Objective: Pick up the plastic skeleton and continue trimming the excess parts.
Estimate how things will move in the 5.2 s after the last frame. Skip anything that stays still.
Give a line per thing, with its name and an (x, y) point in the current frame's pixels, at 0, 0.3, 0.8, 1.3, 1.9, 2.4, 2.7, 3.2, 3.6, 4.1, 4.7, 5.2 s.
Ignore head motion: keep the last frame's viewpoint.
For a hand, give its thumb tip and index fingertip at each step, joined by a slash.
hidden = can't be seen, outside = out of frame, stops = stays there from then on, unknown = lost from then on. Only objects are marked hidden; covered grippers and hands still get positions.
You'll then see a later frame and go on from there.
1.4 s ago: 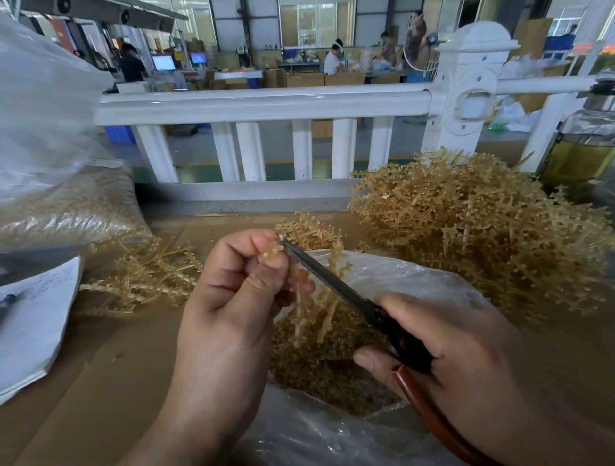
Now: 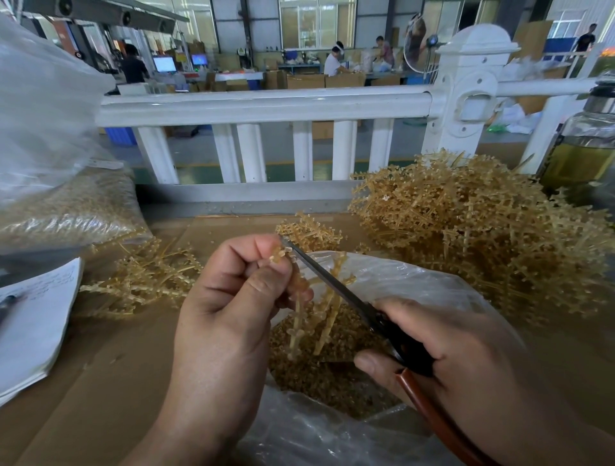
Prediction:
scissors with red-brown handles: (392, 332) (393, 333) (394, 336) (403, 325) (400, 320) (390, 331) (388, 333) stops
amber plastic skeleton: (309, 300) (310, 301) (306, 305) (295, 311) (297, 314) (291, 318) (290, 319) (294, 320) (288, 318) (296, 319) (302, 321) (293, 320)
left hand: (282, 271)/(289, 264) (284, 268)/(289, 263) (275, 266)/(288, 265) (279, 275)/(285, 274) (280, 249)/(289, 262) (270, 252)/(283, 266) (270, 252)/(285, 268) (275, 257)/(289, 273) (266, 252)/(284, 275) (280, 257)/(289, 279) (284, 260)/(296, 273) (277, 250)/(286, 270)
right hand: (359, 358)/(371, 336) (362, 357)/(371, 336) (364, 357)/(379, 345) (366, 348)/(358, 313) (365, 346)/(368, 317) (357, 357)/(369, 322) (352, 366)/(359, 323) (339, 377)/(350, 337) (350, 373)/(349, 330) (349, 370)/(351, 334) (352, 366)/(354, 325) (342, 375)/(349, 336)

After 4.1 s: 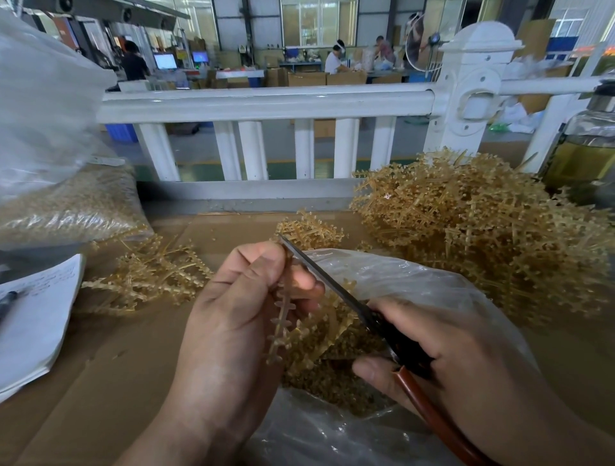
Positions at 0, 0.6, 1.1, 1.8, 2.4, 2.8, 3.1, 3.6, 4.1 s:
right hand: (354, 366)/(355, 330) (356, 361)/(357, 322) (346, 371)/(352, 332) (349, 380)/(351, 321) (351, 366)/(356, 324) (353, 365)/(361, 326) (353, 363)/(360, 325) (357, 355)/(366, 334) (357, 363)/(366, 342)

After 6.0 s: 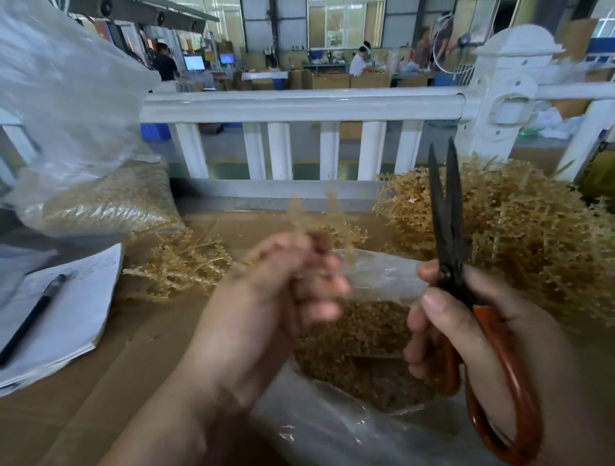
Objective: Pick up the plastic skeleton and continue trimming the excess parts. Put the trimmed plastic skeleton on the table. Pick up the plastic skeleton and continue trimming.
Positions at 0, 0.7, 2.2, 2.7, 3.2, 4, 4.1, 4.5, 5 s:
scissors with red-brown handles: (463, 298) (480, 285) (472, 346) (466, 357) stops
amber plastic skeleton: (317, 235) hidden (189, 259) stops
amber plastic skeleton: (334, 233) (334, 233) (334, 233) (334, 233) (316, 238) (417, 207) (419, 207) (421, 204) (347, 227)
left hand: (314, 245)/(331, 244) (190, 231)/(197, 225) (295, 265)/(293, 282) (303, 280)/(292, 298) (288, 271)/(289, 274) (288, 259)/(287, 270) (287, 258)/(288, 268) (315, 260)/(308, 247) (346, 273)/(325, 229)
right hand: (435, 293)/(412, 260) (433, 293)/(453, 239) (455, 348)/(449, 334) (367, 247)/(368, 230) (331, 249)/(324, 226) (436, 180)/(429, 183) (437, 197)/(430, 182) (444, 192)/(447, 177) (382, 253)/(369, 220)

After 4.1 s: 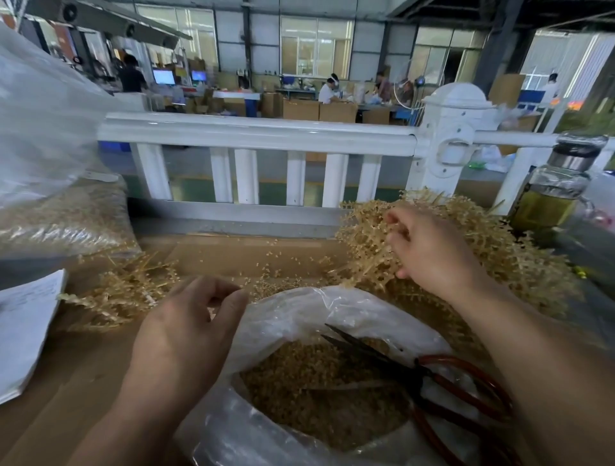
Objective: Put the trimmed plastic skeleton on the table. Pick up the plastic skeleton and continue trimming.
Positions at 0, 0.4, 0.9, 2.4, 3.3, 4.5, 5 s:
amber plastic skeleton: (373, 240) (374, 237) (302, 263) (296, 296) (298, 283) (229, 292) (228, 286)
left hand: (245, 290)/(246, 301) (270, 296)/(265, 281) (299, 309)/(281, 265) (273, 272)/(286, 289) (279, 293)/(260, 255) (270, 295)/(282, 299) unknown
right hand: (389, 231)/(383, 216) (395, 227)/(397, 213) (336, 287)/(325, 254) (329, 260)/(324, 284) (346, 301)/(349, 286) (364, 332)/(350, 293) (344, 370)/(333, 329)

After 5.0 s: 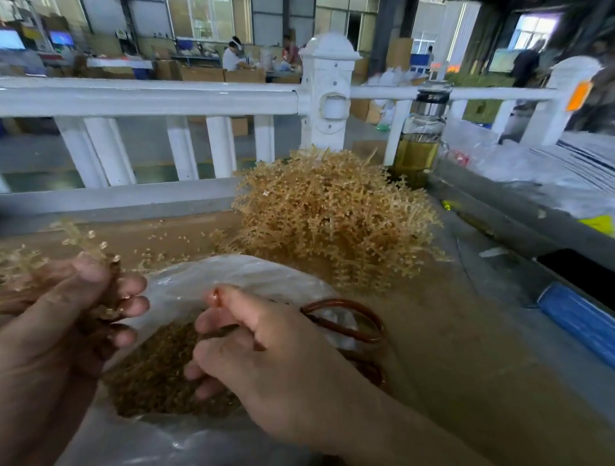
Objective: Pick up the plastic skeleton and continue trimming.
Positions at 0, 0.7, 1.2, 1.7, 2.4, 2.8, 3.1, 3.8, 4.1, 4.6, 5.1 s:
amber plastic skeleton: (31, 279) (48, 273) (40, 274) (48, 279) (20, 291) (63, 289) (49, 288) (46, 283) (40, 284) (52, 285) (58, 286)
open clear plastic bag of amber bits: (183, 365) (183, 365) (183, 365) (183, 365) (183, 365) (183, 365) (183, 365) (183, 365) (183, 365) (195, 363) (196, 366)
right hand: (195, 340)/(191, 300) (223, 304)/(227, 245) (219, 312)/(217, 260) (207, 330)/(208, 285) (229, 322)/(212, 288) (216, 321)/(223, 265) (262, 293)/(260, 242) (286, 279)/(295, 229) (282, 265)/(293, 212) (249, 272)/(287, 287) (264, 272)/(277, 285)

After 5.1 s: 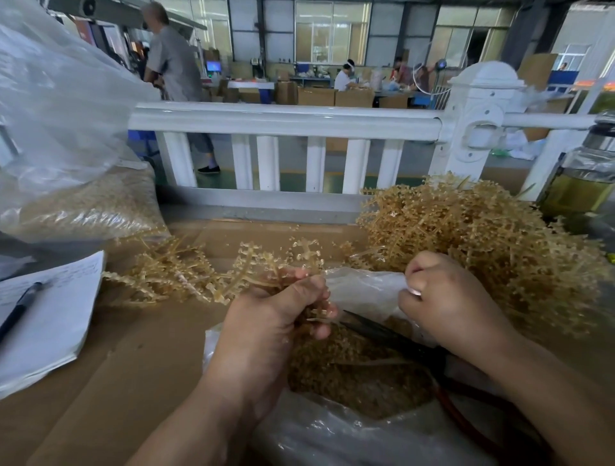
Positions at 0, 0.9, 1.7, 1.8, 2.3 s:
scissors with red-brown handles: (434, 365) (434, 365) (497, 313) (501, 295) (458, 316)
amber plastic skeleton: (274, 271) (273, 272) (253, 272) (255, 271) (264, 268)
left hand: (324, 280)/(325, 284) (321, 280)/(323, 285) (316, 269)/(313, 272) (319, 269)/(310, 271) (315, 267)/(323, 272)
right hand: (402, 292)/(419, 309) (443, 343)/(433, 336) (483, 322)/(446, 269) (499, 303)/(447, 272) (466, 333)/(407, 287)

